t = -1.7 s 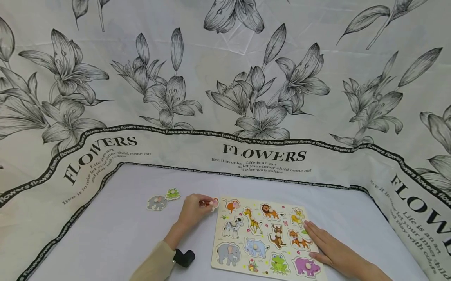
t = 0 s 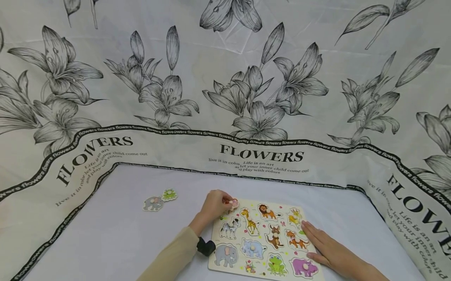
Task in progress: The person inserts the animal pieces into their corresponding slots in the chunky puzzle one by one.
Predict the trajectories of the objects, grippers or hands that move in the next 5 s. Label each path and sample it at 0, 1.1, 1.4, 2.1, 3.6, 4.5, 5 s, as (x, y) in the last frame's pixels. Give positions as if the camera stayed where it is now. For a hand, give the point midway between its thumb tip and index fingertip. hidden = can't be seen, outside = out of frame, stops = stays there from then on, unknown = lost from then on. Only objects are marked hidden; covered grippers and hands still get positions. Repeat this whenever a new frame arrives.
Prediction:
left hand: (240, 202) (240, 204) (241, 203) (239, 203) (237, 204) (225, 203) (215, 200)

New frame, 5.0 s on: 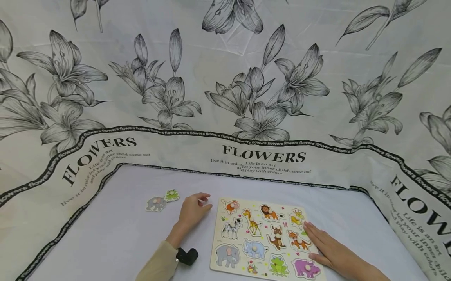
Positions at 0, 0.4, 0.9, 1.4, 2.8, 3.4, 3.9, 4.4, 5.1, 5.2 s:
green frog puzzle piece: (171, 195) (171, 195) hidden hidden (173, 195) (174, 195) (175, 195) (179, 195) (188, 200) (190, 201)
left hand: (218, 200) (208, 195) (198, 189) (187, 187) (179, 192) (180, 193) (181, 192) (186, 192) (195, 198) (197, 198)

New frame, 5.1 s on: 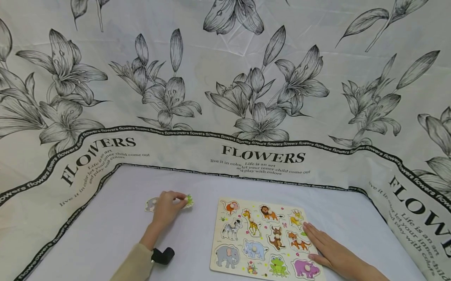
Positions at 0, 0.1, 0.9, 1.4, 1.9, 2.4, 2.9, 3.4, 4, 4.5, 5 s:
green frog puzzle piece: (187, 201) (190, 201) (205, 204) (216, 210) (224, 216) (233, 226) (242, 232) (252, 238) (265, 247) (273, 256) (277, 262)
left hand: (195, 198) (196, 199) (212, 201) (222, 207) (230, 214) (240, 223) (248, 227) (258, 234) (271, 243) (279, 251) (283, 255)

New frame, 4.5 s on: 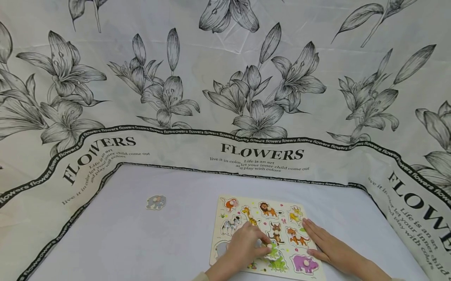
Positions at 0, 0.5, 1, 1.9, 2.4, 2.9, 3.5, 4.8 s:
green frog puzzle piece: (272, 251) (276, 257) (278, 259) (280, 262) stops
left hand: (277, 246) (281, 251) (285, 254) (287, 256) stops

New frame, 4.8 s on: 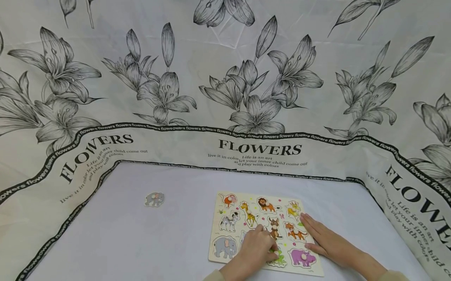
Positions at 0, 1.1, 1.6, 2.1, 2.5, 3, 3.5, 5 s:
left hand: (285, 253) (285, 253) (285, 250) (279, 241) (267, 234) (246, 224) (222, 212) (168, 187)

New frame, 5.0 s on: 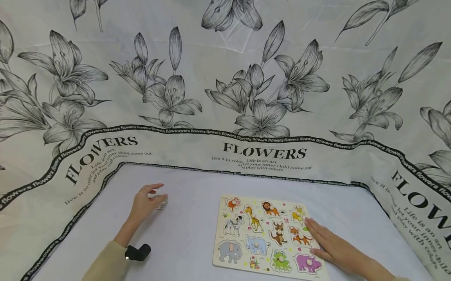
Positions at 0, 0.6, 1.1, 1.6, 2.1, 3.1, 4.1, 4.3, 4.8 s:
gray elephant puzzle piece: (161, 203) (160, 201) (159, 202) (159, 202) (160, 202) (161, 201) (183, 207) (189, 211) (197, 217)
left hand: (173, 190) (167, 195) (166, 197) (166, 198) (166, 198) (167, 197) (190, 203) (194, 206) (203, 213)

